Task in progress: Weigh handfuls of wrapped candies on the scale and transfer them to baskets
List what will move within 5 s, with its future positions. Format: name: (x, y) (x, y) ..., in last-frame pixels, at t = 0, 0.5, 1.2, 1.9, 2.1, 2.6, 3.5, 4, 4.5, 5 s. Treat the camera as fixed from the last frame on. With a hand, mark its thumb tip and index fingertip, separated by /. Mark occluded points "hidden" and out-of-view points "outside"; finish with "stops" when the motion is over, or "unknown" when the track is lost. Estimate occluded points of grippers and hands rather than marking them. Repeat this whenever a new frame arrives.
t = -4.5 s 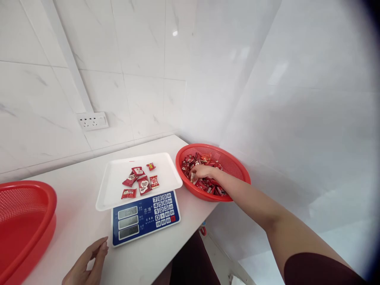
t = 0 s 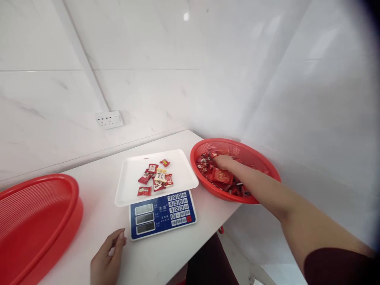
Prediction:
flat red candy packet: (144, 191) (144, 191) (144, 191) (144, 191) (144, 191) (145, 179) hidden hidden hidden hidden
dark red candy packet: (145, 178) (145, 178) (145, 178) (145, 178) (145, 178) (145, 178) outside stops
red candy packet with white label: (153, 169) (153, 169) (153, 169) (153, 169) (153, 169) (153, 169) (153, 169) (153, 170) (107, 199) (42, 240)
yellow and white candy packet: (160, 175) (160, 175) (160, 175) (160, 175) (160, 175) (160, 175) (160, 175) (160, 175) (160, 175) (153, 173)
small orange-red candy: hidden (180, 155) (155, 176) (155, 176) (155, 176) (155, 176) (155, 176) (155, 176) (155, 176) hidden
left hand: (123, 237)/(122, 233) (123, 238)/(125, 235) (121, 239)/(124, 234) (134, 211)/(134, 201) (149, 193)/(146, 179) (148, 180)/(147, 177) (121, 185)/(126, 175) (151, 175)/(160, 172) (102, 187)/(100, 181) (174, 185)/(168, 167)
right hand: (215, 161)/(214, 158) (186, 148)/(186, 153) (203, 199)/(206, 212) (197, 198)/(198, 198) (198, 198)/(198, 198) (198, 198)/(198, 199) stops

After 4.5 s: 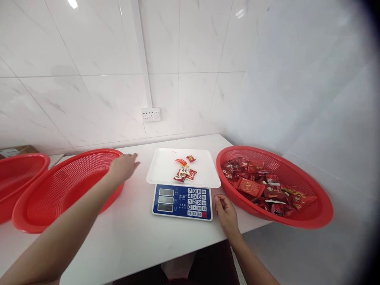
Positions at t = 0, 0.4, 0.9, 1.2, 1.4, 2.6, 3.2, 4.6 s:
red candy packet with white label: (138, 174) (104, 185) stops
small red and white candy: (192, 174) (192, 174) (192, 174) (192, 174) (192, 174) (186, 158) hidden hidden
yellow and white candy packet: (184, 171) (179, 164) (173, 154) (125, 154) (100, 192) stops
left hand: (141, 162)/(140, 159) (196, 178)/(194, 162) (177, 155)/(174, 155) (133, 153)/(131, 155) (114, 163)/(111, 163) (191, 163)/(190, 158) (181, 181)/(181, 172) (175, 212)/(177, 207)
right hand: (216, 196)/(215, 199) (217, 197)/(215, 200) (216, 197)/(215, 199) (216, 197)/(215, 199) (215, 197)/(214, 200) (217, 197)/(215, 200) (215, 197)/(214, 199) (264, 191)/(259, 172)

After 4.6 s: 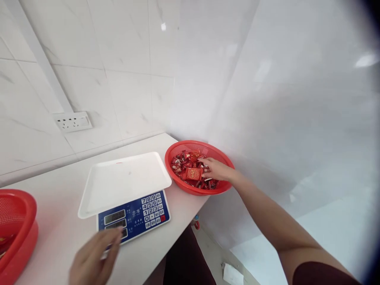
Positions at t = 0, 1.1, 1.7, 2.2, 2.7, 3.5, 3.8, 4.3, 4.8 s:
red candy packet with white print: hidden (193, 147) (122, 178) stops
dark red and gold candy packet: hidden (198, 146) (153, 159) (145, 159) (150, 159) (141, 169) stops
left hand: (125, 243)/(127, 235) (140, 244)/(144, 239) (137, 240)/(143, 236) (140, 242)/(146, 239) (141, 242)/(145, 236) (138, 239)/(142, 234) (140, 240)/(143, 235) (140, 238)/(142, 234) (138, 237)/(142, 233)
right hand: (202, 176)/(197, 162) (190, 151)/(191, 147) (145, 163)/(146, 155) (139, 171)/(135, 162) (145, 165)/(142, 158) unknown

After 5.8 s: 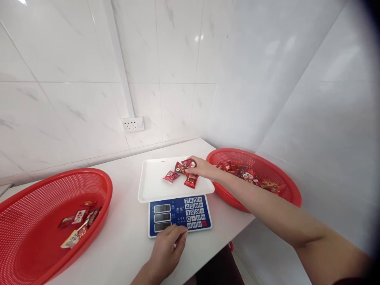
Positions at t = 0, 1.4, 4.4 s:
maroon patterned candy packet: (189, 164) (184, 178) (184, 178)
right hand: (186, 171)/(185, 164) (187, 170)/(179, 167) (217, 159)/(213, 161)

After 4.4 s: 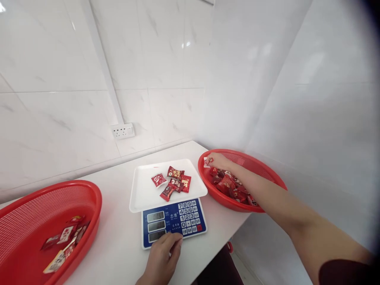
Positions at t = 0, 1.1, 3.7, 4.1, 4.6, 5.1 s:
left hand: (180, 242)/(184, 240) (182, 246)/(187, 243) (180, 242)/(183, 239) (179, 241)/(182, 239) (187, 257)/(191, 256) (182, 250)/(186, 250)
right hand: (207, 162)/(204, 163) (224, 190)/(214, 182) unknown

